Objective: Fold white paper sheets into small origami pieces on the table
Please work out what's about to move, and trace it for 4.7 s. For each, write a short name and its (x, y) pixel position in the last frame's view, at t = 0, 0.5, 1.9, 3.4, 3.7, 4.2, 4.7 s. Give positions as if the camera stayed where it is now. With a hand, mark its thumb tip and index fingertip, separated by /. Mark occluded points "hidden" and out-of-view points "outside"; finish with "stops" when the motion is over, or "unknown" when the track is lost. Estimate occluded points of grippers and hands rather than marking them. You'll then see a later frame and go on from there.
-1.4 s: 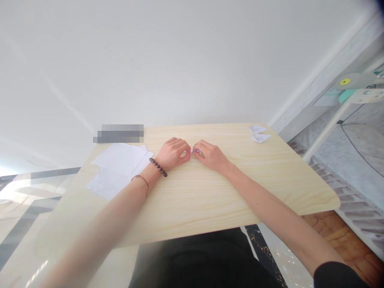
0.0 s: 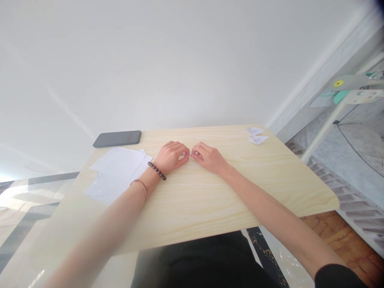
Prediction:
left hand: (187, 155)/(188, 155) (187, 156)/(189, 155) (186, 154)/(188, 149) (187, 151)/(190, 149) (188, 153)/(193, 145) (189, 156)/(192, 152) (192, 157)/(192, 150)
right hand: (194, 156)/(194, 155) (195, 154)/(193, 155) (196, 154)/(198, 155) (201, 148)/(195, 146) (200, 149)/(193, 147) (199, 151)/(193, 146) (195, 155)/(195, 149)

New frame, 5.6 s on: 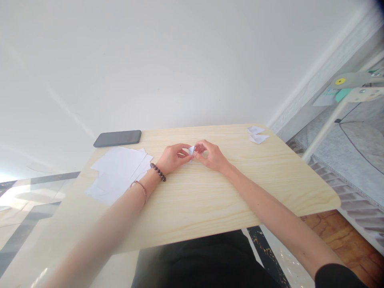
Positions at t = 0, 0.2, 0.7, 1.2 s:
left hand: (194, 156)/(192, 149) (195, 157)/(193, 149) (193, 153)/(195, 144) (188, 150)/(191, 144)

